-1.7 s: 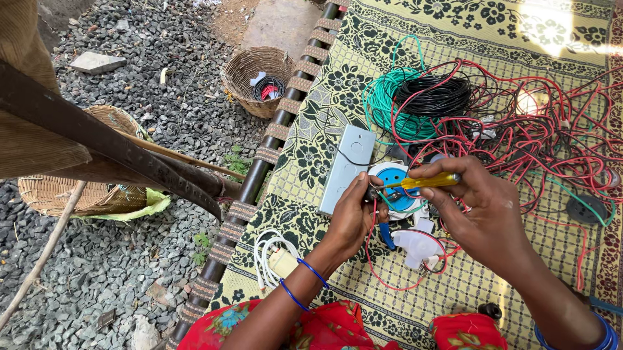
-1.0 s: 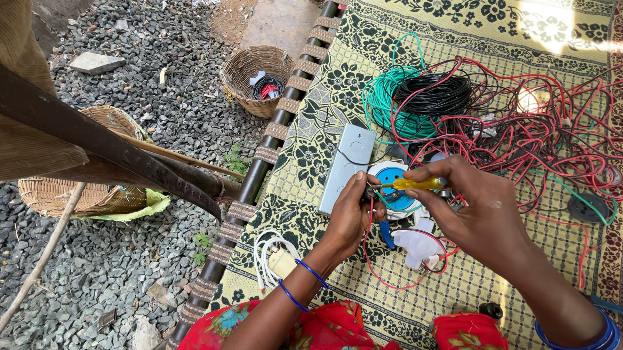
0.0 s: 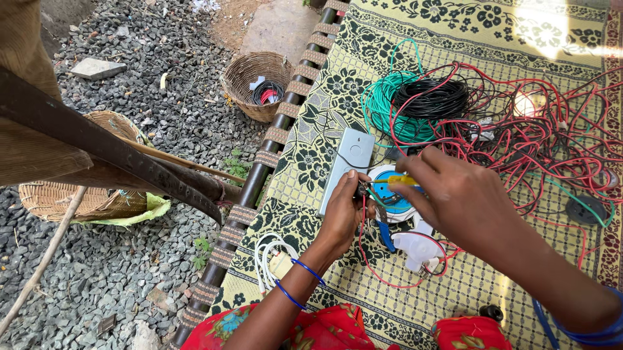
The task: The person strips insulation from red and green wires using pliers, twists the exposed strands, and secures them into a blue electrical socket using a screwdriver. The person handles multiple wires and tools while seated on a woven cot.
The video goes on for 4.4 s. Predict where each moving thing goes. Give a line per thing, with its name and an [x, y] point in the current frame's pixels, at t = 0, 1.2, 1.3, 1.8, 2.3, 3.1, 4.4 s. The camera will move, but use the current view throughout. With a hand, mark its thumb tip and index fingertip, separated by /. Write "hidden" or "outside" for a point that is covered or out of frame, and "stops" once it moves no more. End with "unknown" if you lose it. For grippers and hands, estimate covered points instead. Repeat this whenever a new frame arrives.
yellow screwdriver: [401, 181] [401, 184] [400, 184] [402, 183] [402, 183] [389, 188] [396, 184]
right hand: [398, 191]/[406, 172] [411, 198]/[411, 176] [411, 197]/[409, 176] [403, 197]/[413, 177] [401, 193]/[422, 181] [398, 201]/[406, 188] [402, 193]/[408, 181]

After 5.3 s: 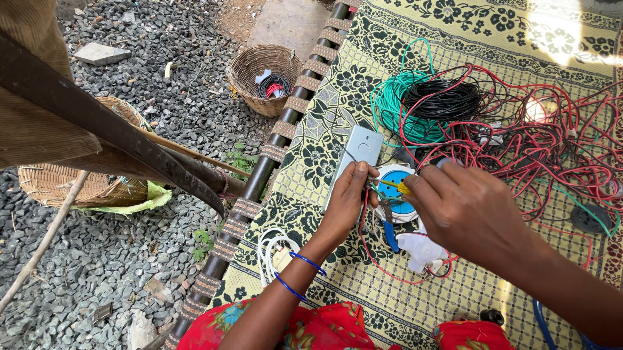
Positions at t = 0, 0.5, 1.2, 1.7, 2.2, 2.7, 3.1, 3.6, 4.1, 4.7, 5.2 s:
yellow screwdriver: [402, 189] [412, 186] [420, 192] [418, 192] [418, 193] [411, 193] [395, 193] [404, 195] [413, 204] [392, 182] [397, 182]
small black plug: [369, 183] [366, 181] [367, 183] [366, 183] [366, 183] [366, 184] [366, 185] [366, 181] [361, 178] [355, 175] [356, 175]
red wire: [362, 235] [364, 234] [362, 235] [362, 236] [362, 236] [360, 236] [353, 242] [354, 247] [362, 249] [348, 229] [348, 229]
green wire: [388, 198] [386, 192] [388, 198] [387, 197] [387, 198] [386, 199] [386, 198] hidden hidden [378, 189] [378, 188]
left hand: [362, 165]/[379, 177] [360, 164]/[374, 173] [363, 161]/[376, 181] [361, 161]/[378, 181] [359, 162]/[378, 182] [359, 162]/[377, 182] [358, 163]/[377, 184] [359, 165]/[374, 180] [361, 168]/[372, 176] [341, 155]/[369, 163] [341, 154]/[370, 163]
right hand: [410, 200]/[416, 185] [409, 192]/[421, 189] [418, 201]/[422, 186] [416, 202]/[419, 185] [417, 201]/[420, 185] [410, 200]/[417, 188] [405, 208]/[412, 195] [409, 199]/[412, 200] [410, 190]/[407, 210] [399, 194]/[401, 181] [401, 193]/[403, 180]

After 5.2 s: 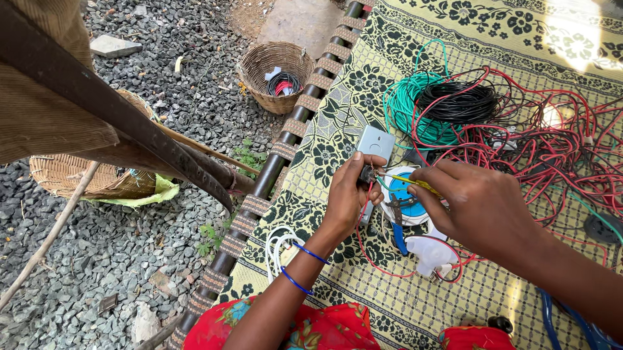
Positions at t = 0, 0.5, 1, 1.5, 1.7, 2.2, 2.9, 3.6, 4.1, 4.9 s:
yellow screwdriver: [412, 183] [409, 182] [403, 184] [409, 189] [408, 189] [414, 193] [397, 185] [400, 186] [399, 185] [374, 245]
small black plug: [368, 174] [368, 176] [369, 177] [371, 179] [372, 179] [353, 166] [362, 172] [363, 172] [367, 173] [348, 159]
red wire: [358, 228] [358, 229] [356, 240] [362, 244] [363, 244] [357, 220] [355, 225] [352, 227] [352, 235] [349, 216]
green wire: [390, 189] [390, 189] [391, 190] [391, 191] [391, 191] [381, 178] [383, 181] [384, 182] [387, 177] [377, 167]
left hand: [354, 152]/[383, 163] [356, 153]/[384, 165] [359, 156]/[382, 170] [363, 160]/[383, 174] [363, 161]/[383, 176] [345, 149]/[363, 151] [354, 154]/[372, 158] [355, 155]/[374, 160] [359, 157]/[374, 162] [338, 145]/[350, 147]
right hand: [416, 194]/[419, 181] [413, 193]/[418, 181] [414, 200]/[419, 189] [417, 197]/[420, 189] [419, 192]/[422, 194] [416, 206]/[415, 189] [407, 197]/[404, 183] [404, 198]/[405, 186] [409, 188]/[411, 184] [365, 258]/[360, 248]

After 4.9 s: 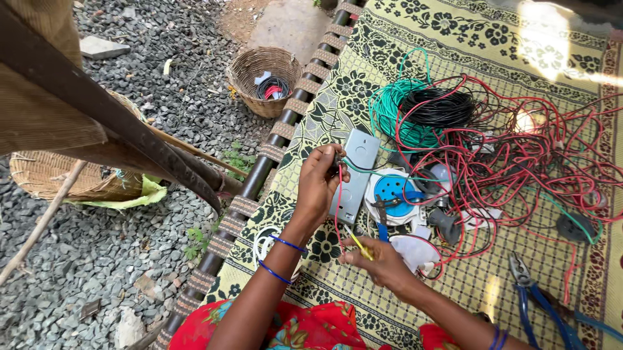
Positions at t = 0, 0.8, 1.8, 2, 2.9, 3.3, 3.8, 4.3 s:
yellow screwdriver: [362, 248] [402, 162] [388, 216] [381, 230] [398, 174] [394, 188] [427, 209] [452, 153]
small black plug: [336, 163] [336, 167] [313, 163] [314, 160] [309, 160] stops
red wire: [338, 219] [367, 171] [357, 190] [349, 197] [363, 172] [363, 172] [374, 171] [371, 166]
left hand: [327, 150]/[338, 152] [336, 158]/[334, 155] [336, 158]/[321, 151] [338, 157]/[321, 150] [327, 150]/[313, 147] stops
right hand: [353, 260]/[349, 251] [394, 167]/[395, 161] [377, 218]/[376, 205] [370, 231]/[364, 220] [389, 175]/[385, 172] [392, 189]/[398, 180] [421, 188]/[422, 179] [439, 149]/[442, 143]

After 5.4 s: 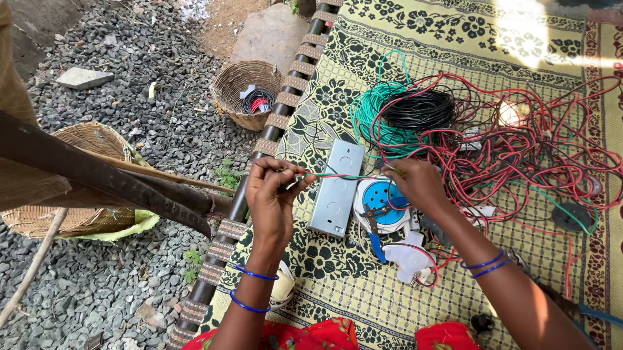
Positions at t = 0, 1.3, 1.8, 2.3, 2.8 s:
yellow screwdriver: [394, 171] [424, 180] [429, 181] [410, 186] [424, 196]
small black plug: [286, 180] [276, 176] [273, 176] stops
green wire: [336, 175] [326, 169] [321, 170] stops
left hand: [287, 172]/[278, 167] [275, 166]/[267, 160] [277, 170]/[265, 159] [275, 173]/[263, 160] [269, 169]/[255, 157]
right hand: [385, 173]/[387, 168] [410, 185]/[416, 180] [426, 178]/[424, 172] [404, 187]/[399, 178] [431, 188]/[423, 177]

